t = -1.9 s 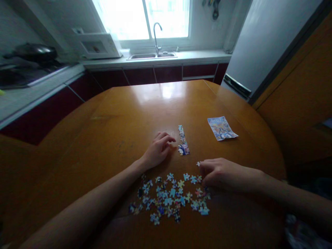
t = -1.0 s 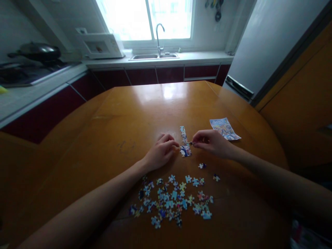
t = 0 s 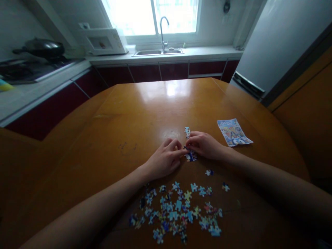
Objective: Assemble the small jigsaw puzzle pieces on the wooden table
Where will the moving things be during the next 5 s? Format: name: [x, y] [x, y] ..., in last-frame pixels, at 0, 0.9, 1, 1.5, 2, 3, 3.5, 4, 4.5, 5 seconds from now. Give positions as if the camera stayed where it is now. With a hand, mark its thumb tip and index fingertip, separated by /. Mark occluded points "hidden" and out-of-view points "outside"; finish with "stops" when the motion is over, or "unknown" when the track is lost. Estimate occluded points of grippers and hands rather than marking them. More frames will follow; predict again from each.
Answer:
left hand: [178, 158]/[190, 153] [179, 158]/[193, 153] [179, 155]/[189, 151] [177, 154]/[188, 150] [177, 153]/[187, 150] [174, 146]/[180, 141] [173, 147]/[180, 141] stops
right hand: [188, 147]/[187, 150] [194, 146]/[188, 150] [194, 146]/[188, 150] [196, 140]/[191, 143] [195, 145]/[189, 150] [201, 130]/[196, 134] [200, 132]/[196, 135] stops

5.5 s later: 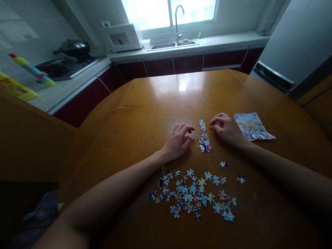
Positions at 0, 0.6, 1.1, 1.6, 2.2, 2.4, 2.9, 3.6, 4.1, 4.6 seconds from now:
light blue edge puzzle piece: [228, 216] [228, 216] [228, 216] [228, 216] [228, 216] [228, 216] [228, 216] [228, 216] [228, 216] [233, 206]
right hand: [215, 124]/[211, 126] [215, 125]/[210, 126] [216, 124]/[210, 125] [225, 179]/[226, 176] [231, 193]/[235, 189] [230, 194]/[234, 191] [224, 191]/[230, 190] [229, 192]/[231, 194] [226, 205]/[230, 202] [225, 201]/[229, 201]

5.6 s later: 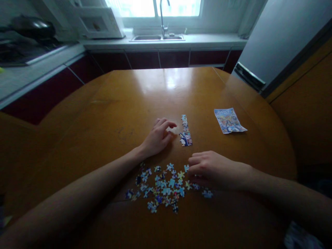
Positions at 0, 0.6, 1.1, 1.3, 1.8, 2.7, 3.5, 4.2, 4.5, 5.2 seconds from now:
pale multicolored puzzle piece: hidden hidden hidden hidden hidden [198, 181] [191, 130] [183, 129] stops
left hand: [170, 132]/[176, 128] [170, 133]/[177, 129] [170, 133]/[177, 129] [170, 133]/[177, 129] [170, 133]/[177, 128] [170, 132]/[177, 129] [170, 133]/[177, 129] [173, 137]/[182, 132] stops
right hand: [193, 181]/[196, 183] [193, 180]/[195, 182] [192, 176]/[195, 179] [190, 176]/[195, 180] [192, 184]/[197, 184] [193, 182]/[194, 182] [191, 133]/[192, 133] [184, 131]/[184, 131] [189, 128]/[183, 128] [188, 130]/[183, 131]

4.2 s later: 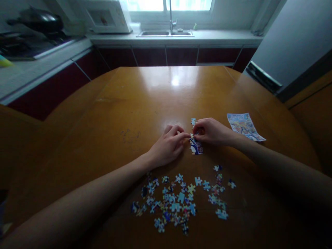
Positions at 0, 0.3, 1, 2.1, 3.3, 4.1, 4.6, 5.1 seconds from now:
pale multicolored puzzle piece: [192, 133] [192, 134] [192, 135] [190, 133] [190, 128] stops
left hand: [183, 143]/[192, 138] [182, 145]/[194, 138] [182, 145]/[194, 137] [189, 135]/[190, 137] [190, 126]/[187, 130] [187, 119]/[188, 122] [179, 130]/[183, 132] [174, 136]/[177, 136]
right hand: [194, 136]/[194, 136] [200, 134]/[194, 133] [199, 135]/[192, 136] [202, 132]/[197, 134] [200, 134]/[195, 136] [200, 134]/[195, 136] [203, 131]/[197, 131] [204, 129]/[200, 130]

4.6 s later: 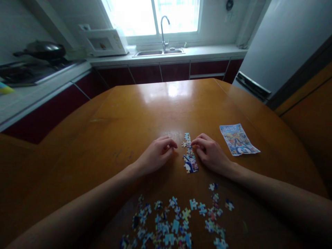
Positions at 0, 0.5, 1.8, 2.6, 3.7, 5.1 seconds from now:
yellow-green puzzle piece: [186, 214] [186, 214] [186, 214] [191, 208] hidden [192, 208]
left hand: [172, 148]/[177, 150] [168, 154]/[172, 153] [170, 154]/[174, 153] [170, 154]/[174, 153] [170, 155]/[174, 154] [176, 156]/[181, 156]
right hand: [197, 147]/[192, 147] [198, 145]/[194, 146] [201, 200]/[199, 206] [195, 206]/[197, 211] outside [188, 149]/[191, 151]

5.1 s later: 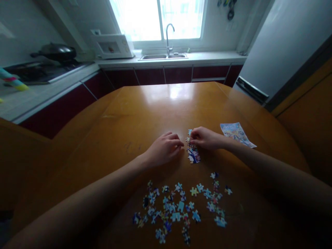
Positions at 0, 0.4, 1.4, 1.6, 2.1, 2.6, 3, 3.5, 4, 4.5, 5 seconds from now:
left hand: [181, 148]/[185, 149] [183, 145]/[188, 146] [183, 149]/[190, 148] [182, 147]/[189, 145] [184, 150]/[191, 148] [184, 152]/[191, 150] [177, 142]/[183, 139] [175, 138]/[177, 137] stops
right hand: [191, 143]/[193, 145] [190, 146]/[193, 147] [192, 133]/[189, 134] [195, 130]/[192, 129] [197, 131]/[192, 130] [196, 131]/[193, 130] [196, 131]/[193, 131] [196, 131]/[194, 131] [195, 130]/[194, 128] [147, 224]/[153, 224] [152, 217]/[150, 217]

